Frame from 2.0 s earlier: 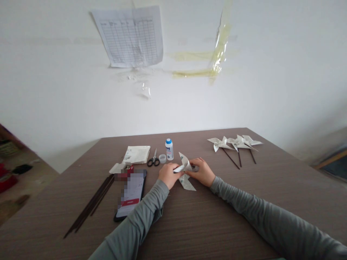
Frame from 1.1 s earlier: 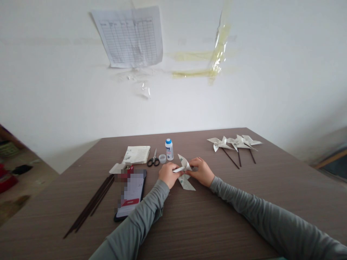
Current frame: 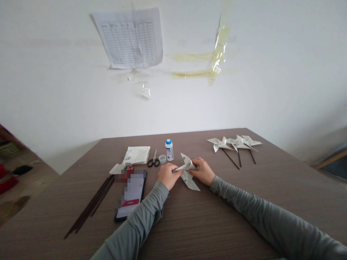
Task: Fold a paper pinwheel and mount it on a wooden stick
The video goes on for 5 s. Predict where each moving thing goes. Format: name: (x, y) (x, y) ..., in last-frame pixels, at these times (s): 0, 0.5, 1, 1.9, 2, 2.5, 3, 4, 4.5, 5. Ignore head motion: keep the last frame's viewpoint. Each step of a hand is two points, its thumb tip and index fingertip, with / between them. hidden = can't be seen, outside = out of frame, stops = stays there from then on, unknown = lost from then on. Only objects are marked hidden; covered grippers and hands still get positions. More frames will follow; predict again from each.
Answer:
thin dark wooden stick: (103, 197) (103, 197) (103, 197) (103, 197) (103, 197) (103, 197) (103, 197) (103, 197) (106, 192) (109, 193)
left hand: (181, 170)/(180, 174) (180, 171)/(179, 171) (176, 171)/(176, 173) (175, 189)/(171, 176) (175, 189)/(172, 176) (170, 187)/(170, 176) unknown
right hand: (188, 171)/(186, 168) (187, 172)/(186, 168) (186, 171)/(184, 165) (198, 174)/(194, 161) (198, 178)/(195, 163) (198, 178)/(194, 166) stops

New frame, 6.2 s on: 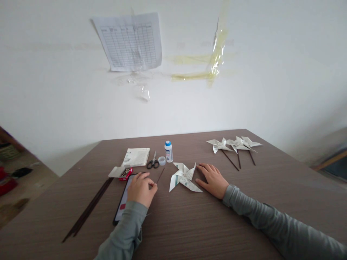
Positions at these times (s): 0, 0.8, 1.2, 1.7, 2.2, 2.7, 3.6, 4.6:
folded paper pinwheel: (184, 176) (184, 176) (184, 176) (185, 175) (190, 174) (193, 180) (193, 177) (192, 176)
thin dark wooden stick: (156, 183) (163, 185) (163, 184) (163, 184) (165, 182) (169, 175) (178, 178) (178, 179)
left hand: (152, 185)/(153, 188) (159, 184)/(162, 184) (160, 186)/(163, 185) (162, 183)/(165, 184) (163, 181)/(166, 183) (164, 176)/(169, 176) (171, 180)/(176, 180) (170, 182)/(175, 178)
right hand: (197, 179)/(194, 168) (196, 169)/(191, 162) (186, 175)/(182, 168) (184, 175)/(186, 173) (191, 175)/(190, 172) (193, 174)/(189, 176) (195, 169)/(191, 171) (192, 171)/(189, 171)

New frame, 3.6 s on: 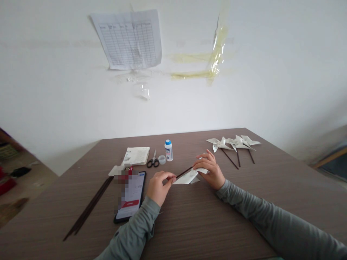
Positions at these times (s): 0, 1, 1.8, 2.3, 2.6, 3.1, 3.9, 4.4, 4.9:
thin dark wooden stick: (178, 176) (178, 177) (175, 185) stops
left hand: (172, 178)/(176, 178) (171, 181)/(175, 176) (171, 186)/(174, 186) (171, 185)/(173, 181) (171, 185)/(173, 182) (172, 184)/(174, 182) (170, 185)/(174, 184) stops
right hand: (195, 167)/(191, 170) (192, 169)/(189, 169) (189, 180)/(190, 178) (188, 178)/(189, 177) (187, 179)/(190, 176) (188, 176)/(188, 174) (189, 176)/(186, 173) stops

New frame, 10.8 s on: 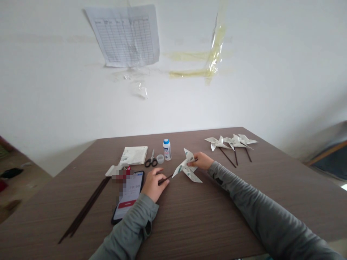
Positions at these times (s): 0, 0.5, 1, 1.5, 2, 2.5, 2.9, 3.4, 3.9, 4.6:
folded paper pinwheel: (187, 166) (186, 165) (186, 164) (183, 157) (179, 144) (189, 145) (190, 144) (191, 151) (191, 151) (204, 146)
thin dark wooden stick: (171, 176) (176, 176) (177, 176) (175, 172) (175, 162) (183, 166) (190, 167) (199, 169) (200, 168) (214, 160)
left hand: (167, 180)/(167, 182) (167, 182)/(168, 185) (168, 184)/(169, 186) (166, 180)/(168, 181) (171, 169)/(172, 171) (180, 169)/(181, 169) (180, 172)/(182, 171) (181, 184)/(184, 176) stops
right hand: (185, 166)/(187, 167) (186, 164)/(188, 163) (187, 163)/(187, 163) (184, 154)/(188, 155) (188, 161)/(189, 163) (183, 164)/(184, 164) (189, 162)/(189, 163) (199, 165)/(199, 167) (199, 168)/(195, 165) (211, 159)/(209, 157)

